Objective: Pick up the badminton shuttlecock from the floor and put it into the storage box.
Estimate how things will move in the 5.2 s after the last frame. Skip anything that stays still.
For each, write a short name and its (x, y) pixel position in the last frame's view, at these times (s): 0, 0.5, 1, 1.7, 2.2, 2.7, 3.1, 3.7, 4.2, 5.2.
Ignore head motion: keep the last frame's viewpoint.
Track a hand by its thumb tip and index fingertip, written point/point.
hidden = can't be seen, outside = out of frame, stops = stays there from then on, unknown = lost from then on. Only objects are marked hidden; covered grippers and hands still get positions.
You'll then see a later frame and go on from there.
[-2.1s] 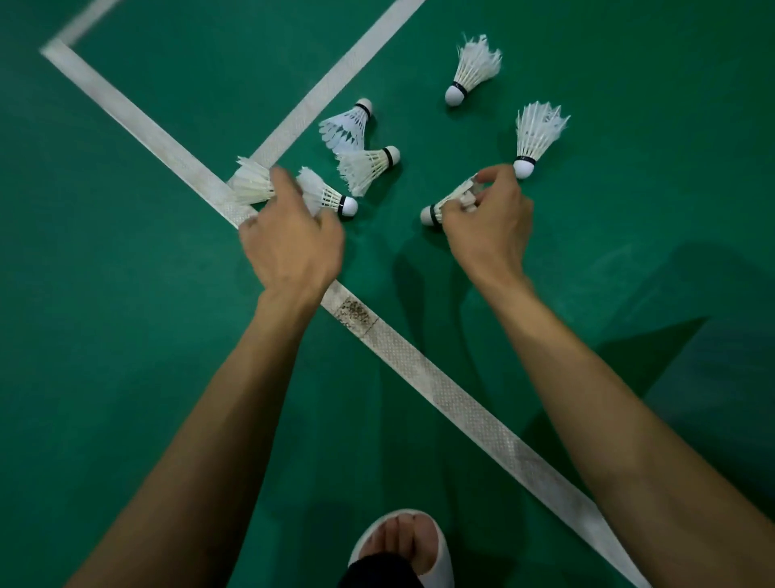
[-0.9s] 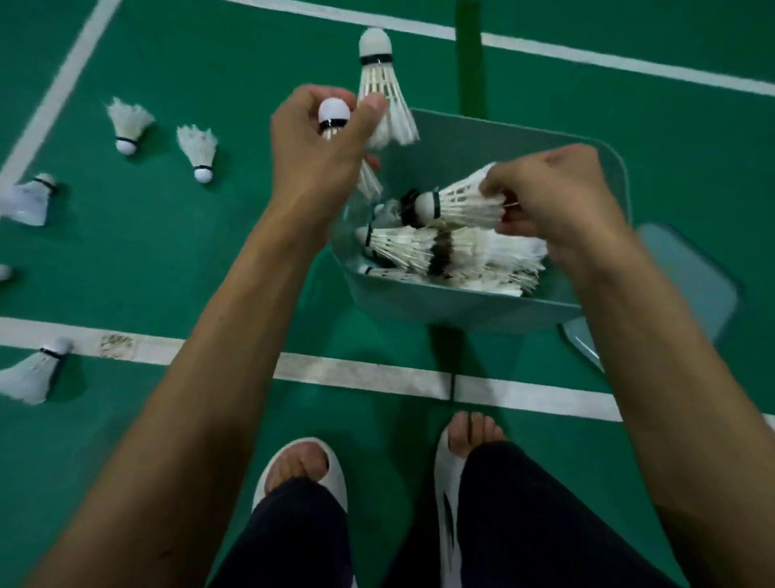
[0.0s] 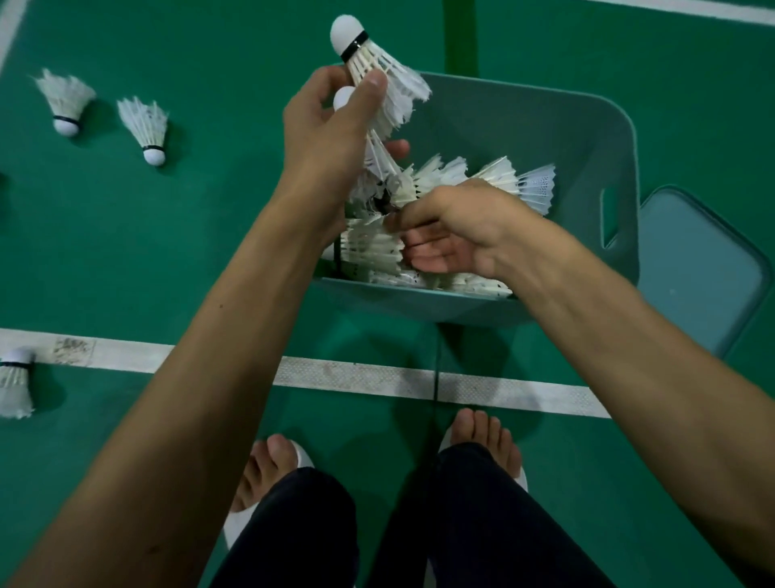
white feather shuttlecock: (366, 249) (359, 259) (361, 266) (360, 259) (350, 259) (352, 266) (346, 265) stops
white feather shuttlecock: (378, 68) (400, 111) (386, 111) (387, 133) (377, 114) (376, 125) (393, 137) (434, 183) (408, 273) (380, 266)
white feather shuttlecock: (367, 143) (377, 171) (369, 170) (372, 191) (367, 171) (368, 190) (369, 190) (376, 220) (363, 203) (443, 220)
left hand: (375, 85)/(376, 101) (393, 122)/(398, 135) (382, 117)/(385, 131) (385, 140)/(386, 149) (375, 119)/(376, 132) (375, 134)/(377, 145) (389, 144)/(390, 154) (419, 196)/(419, 199) (350, 159)/(374, 171) (411, 233)/(406, 214)
right hand: (383, 228)/(390, 226) (389, 264)/(397, 248) (381, 269)/(379, 278) (396, 233)/(403, 232) (381, 237)/(374, 235) (375, 248)/(396, 231) (460, 163)/(455, 166) (471, 190)/(475, 192) (426, 276)/(429, 267) (440, 198)/(453, 200)

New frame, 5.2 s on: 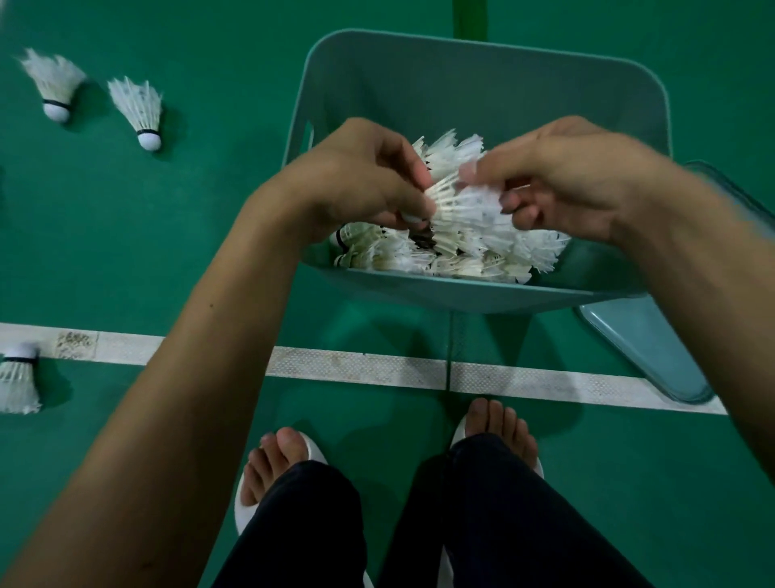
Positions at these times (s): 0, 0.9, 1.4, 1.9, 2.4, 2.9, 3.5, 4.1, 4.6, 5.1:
white feather shuttlecock: (458, 201) (394, 251) (404, 251) (407, 242) (403, 254) (390, 256) hidden hidden hidden hidden
white feather shuttlecock: (139, 113) (139, 113) (139, 113) (139, 113) (139, 113) (139, 113) (139, 113) (94, 167) (72, 95) (510, 102)
white feather shuttlecock: (18, 379) (18, 379) (18, 379) (18, 379) (18, 379) (18, 379) (18, 379) outside (61, 268) (362, 139)
left hand: (422, 216)/(417, 196) (356, 260)/(360, 245) (365, 246)/(381, 236) (367, 249)/(380, 221) (361, 251)/(374, 229) (318, 186)/(327, 158) (51, 356)/(16, 325) outside outside outside/(389, 33)
right hand: (454, 177)/(467, 180) (420, 262)/(417, 259) (430, 258)/(427, 253) (441, 237)/(435, 237) (460, 252)/(439, 261) (392, 150)/(376, 156) (120, 178)/(134, 165) (80, 147)/(96, 150) (57, 59)/(86, 62) (533, 69)/(565, 67)

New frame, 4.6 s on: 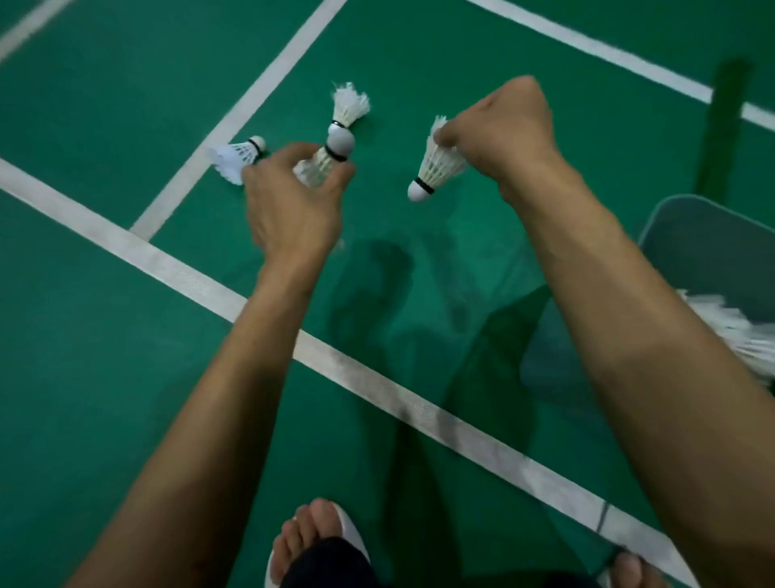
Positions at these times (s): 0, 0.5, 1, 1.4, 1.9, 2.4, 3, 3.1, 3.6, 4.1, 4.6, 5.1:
white feather shuttlecock: (438, 161) outside (772, 469) (717, 436) (729, 447) outside outside hidden hidden hidden hidden hidden
white feather shuttlecock: (325, 159) outside outside (763, 323) (753, 350) outside (734, 443) (719, 441) (753, 458) stops
white feather shuttlecock: (340, 284) (732, 321) (674, 351) (638, 348) (621, 365) (641, 386) (718, 373) (754, 363) outside (751, 458) (743, 449) (742, 452)
left hand: (351, 152)/(321, 145) outside outside (717, 327)/(727, 328) (704, 355)/(709, 344) (757, 374)/(731, 370) (739, 383)/(747, 353) outside/(756, 345) outside (739, 412)/(751, 409) (715, 420)/(757, 396) (716, 458)/(723, 420)
right hand: (445, 132)/(458, 139) outside (756, 435)/(755, 441) (710, 426)/(710, 418) (709, 426)/(710, 438) outside (746, 451)/(742, 450) (738, 455)/(737, 454) outside outside outside outside

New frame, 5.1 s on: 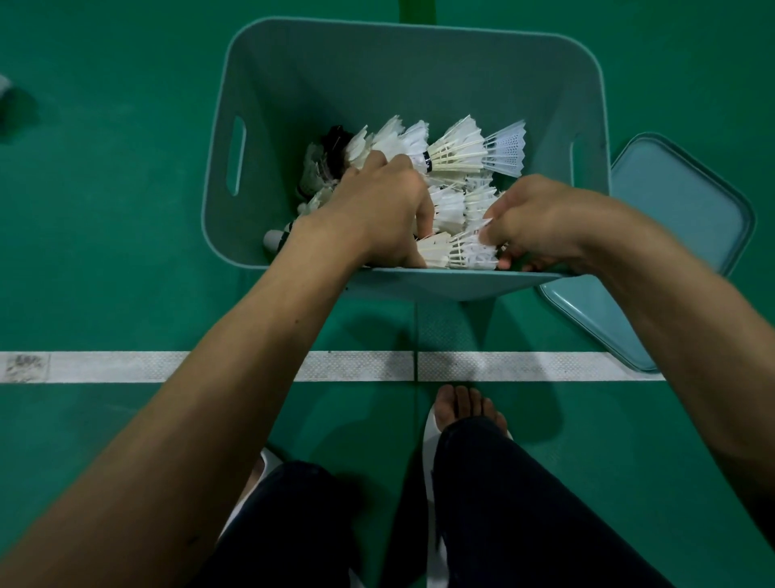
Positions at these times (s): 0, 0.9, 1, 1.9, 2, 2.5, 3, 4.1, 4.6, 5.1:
frayed white feather shuttlecock: (4, 86) (4, 86) (4, 86) outside outside (13, 94) (444, 15) (552, 179) (507, 226) (483, 252)
white plastic shuttlecock: hidden outside outside outside outside outside (396, 9) (520, 233) (486, 238) (461, 250)
left hand: (428, 267)/(425, 230) (330, 178)/(324, 154) (223, 161)/(220, 136) outside outside outside outside (514, 252)/(512, 230) (488, 268)/(493, 222) (458, 267)/(465, 224)
right hand: (482, 240)/(486, 249) (368, 152)/(377, 152) (262, 140)/(281, 139) outside outside outside (412, 24)/outside (588, 152)/(577, 141) (518, 228)/(507, 217) (482, 234)/(500, 222)

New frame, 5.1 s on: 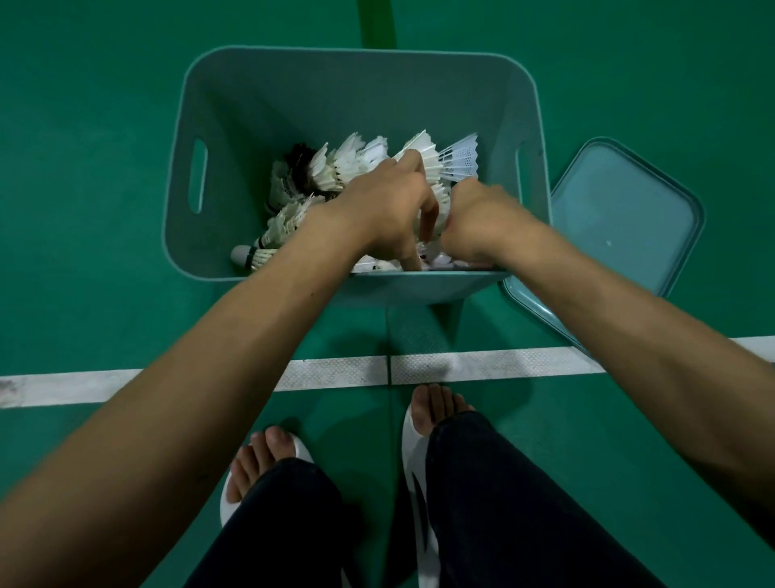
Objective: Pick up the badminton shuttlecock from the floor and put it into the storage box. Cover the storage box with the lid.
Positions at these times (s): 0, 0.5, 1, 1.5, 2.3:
frayed white feather shuttlecock: (446, 257) (473, 250) (473, 250) (473, 250) hidden
white plastic shuttlecock: (424, 256) (451, 252) (451, 252) (451, 252) hidden
teal plastic box lid: (612, 236) (612, 236) (616, 250) outside (376, 168)
left hand: (422, 272)/(427, 231) (502, 206)/(493, 174) (568, 337)/(581, 313) (606, 321)/(607, 312) (195, 151)/(169, 139)
right hand: (442, 240)/(457, 227) (598, 123)/(585, 141) (640, 328)/(656, 339) outside (533, 106)/(540, 139)

